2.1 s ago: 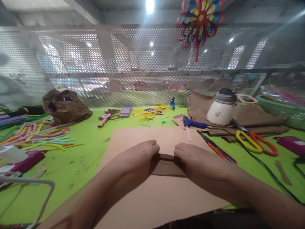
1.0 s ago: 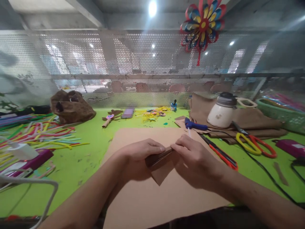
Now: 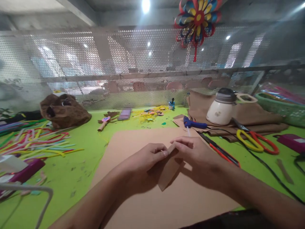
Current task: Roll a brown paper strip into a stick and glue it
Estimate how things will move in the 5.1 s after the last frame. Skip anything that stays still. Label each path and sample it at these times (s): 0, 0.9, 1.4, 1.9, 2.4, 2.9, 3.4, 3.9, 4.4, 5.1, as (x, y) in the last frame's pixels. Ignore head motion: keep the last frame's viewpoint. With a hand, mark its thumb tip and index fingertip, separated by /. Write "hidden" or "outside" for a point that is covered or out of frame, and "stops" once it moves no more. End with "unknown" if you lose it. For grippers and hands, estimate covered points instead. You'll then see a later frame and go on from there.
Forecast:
folded brown paper strip: (169, 165) (172, 166) (172, 167) (172, 167) (173, 166) (173, 163) (173, 150) (173, 149) (172, 149) (175, 158)
left hand: (175, 151)/(173, 161) (173, 160)/(168, 165) (172, 159)/(167, 166) (173, 155)/(178, 166) (173, 160)/(169, 168) (174, 160)/(172, 166) (165, 154)/(164, 155) (166, 149)/(166, 145) (165, 151)/(167, 150) (172, 153)/(172, 161)
right hand: (175, 145)/(172, 147) (175, 151)/(178, 157) (175, 149)/(183, 158) (177, 146)/(185, 154) (177, 147)/(187, 154) (178, 150)/(183, 156) (183, 141)/(184, 147) (184, 139)/(186, 145) (182, 139)/(185, 146) (175, 147)/(178, 152)

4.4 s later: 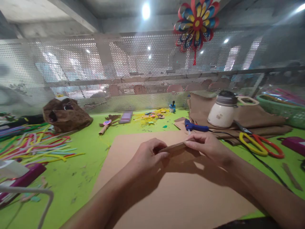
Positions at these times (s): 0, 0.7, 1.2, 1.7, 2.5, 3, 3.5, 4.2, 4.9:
folded brown paper strip: (174, 153) (177, 162) (173, 160) (173, 161) (174, 169) (173, 169) (171, 166) (168, 171) (168, 172)
left hand: (167, 155)/(169, 154) (174, 157)/(175, 166) (173, 156)/(174, 158) (175, 159)/(179, 161) (171, 162)/(171, 164) (167, 164)/(165, 170) (170, 167)/(167, 170) (158, 173)/(165, 167) (164, 172)/(169, 172)
right hand: (185, 143)/(187, 150) (177, 151)/(180, 156) (177, 152)/(174, 153) (179, 154)/(173, 144) (178, 162)/(174, 166) (178, 162)/(178, 166) (178, 166)/(181, 168) (180, 165)/(179, 167) (179, 169)/(179, 168)

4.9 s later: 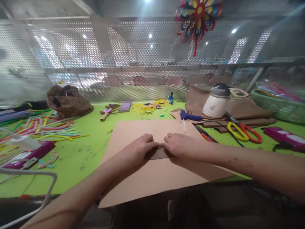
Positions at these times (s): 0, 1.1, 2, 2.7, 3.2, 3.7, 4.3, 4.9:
folded brown paper strip: (160, 151) (157, 147) (164, 143) (167, 135) (167, 134) (167, 135) (167, 132) (167, 129)
left hand: (156, 149)/(160, 150) (165, 136)/(158, 143) (164, 138)/(163, 141) (160, 137)/(160, 136) (161, 138)/(158, 140) (162, 139)/(157, 140) (160, 134)/(154, 136) (159, 129)/(155, 134)
right hand: (170, 149)/(170, 149) (171, 140)/(168, 141) (168, 135)/(173, 139) (174, 128)/(175, 133) (175, 127)/(178, 133) (175, 128)/(177, 134) (178, 126)/(180, 131) (177, 124)/(179, 129)

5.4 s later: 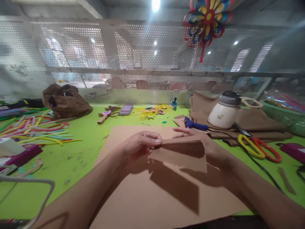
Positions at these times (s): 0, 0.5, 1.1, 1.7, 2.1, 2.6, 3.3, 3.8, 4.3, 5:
folded brown paper strip: (181, 150) (174, 149) (165, 163) (166, 163) (166, 164) (165, 165) (166, 164) (164, 163) (163, 165) (155, 163)
left hand: (163, 144)/(159, 147) (168, 143)/(169, 145) (165, 156)/(164, 161) (159, 156)/(163, 160) (156, 158)/(164, 161) (162, 159)/(164, 158) (155, 157)/(164, 159) (151, 157)/(161, 160) (147, 159)/(158, 162) (161, 158)/(164, 163)
right hand: (184, 148)/(175, 132) (179, 152)/(175, 155) (167, 159)/(169, 160) (169, 159)/(168, 162) (175, 160)/(173, 166) (169, 159)/(174, 163) (182, 165)/(182, 169) (179, 164)/(180, 170) (181, 165)/(181, 171) (175, 166)/(166, 158)

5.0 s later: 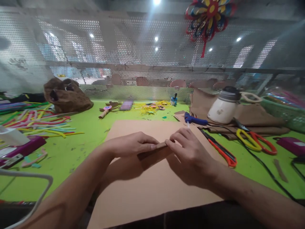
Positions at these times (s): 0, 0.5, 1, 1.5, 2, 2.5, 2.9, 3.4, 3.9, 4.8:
folded brown paper strip: (155, 153) (162, 148) (168, 143) (171, 144) (168, 145) (169, 146) (169, 147) (170, 141) (187, 158) (164, 157)
left hand: (161, 148)/(164, 153) (169, 142)/(170, 146) (171, 147)/(171, 152) (167, 148)/(167, 157) (161, 153)/(160, 154) (160, 148)/(156, 154) (160, 149)/(155, 155) (163, 146)/(155, 152) (170, 159)/(167, 164) (167, 152)/(165, 155)
right hand: (174, 156)/(166, 148) (177, 143)/(170, 132) (172, 143)/(172, 143) (172, 144)/(173, 148) (178, 140)/(178, 142) (176, 138)/(180, 143) (176, 140)/(180, 144) (184, 130)/(181, 135) (190, 162)/(175, 158) (168, 154)/(167, 155)

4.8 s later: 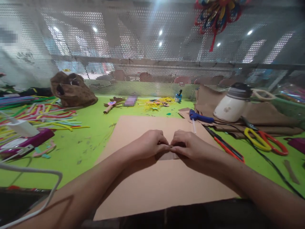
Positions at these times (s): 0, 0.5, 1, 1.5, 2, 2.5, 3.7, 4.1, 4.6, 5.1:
folded brown paper strip: (168, 153) (170, 152) (172, 151) (173, 151) (171, 151) (173, 151) (167, 143) (163, 149) (173, 140) (173, 140)
left hand: (171, 148)/(170, 151) (171, 148)/(168, 150) (171, 148)/(168, 153) (166, 150)/(167, 157) (164, 149)/(167, 151) (163, 150)/(166, 157) (169, 144)/(166, 151) (170, 146)/(169, 157) (172, 143)/(170, 151) (168, 143)/(166, 148)
right hand: (172, 149)/(171, 151) (174, 149)/(174, 152) (179, 149)/(181, 155) (183, 151)/(181, 155) (180, 152)/(181, 155) (187, 152)/(189, 156) (181, 154)/(177, 154) (179, 151)/(169, 148) (178, 141)/(175, 139) (181, 140)/(178, 144)

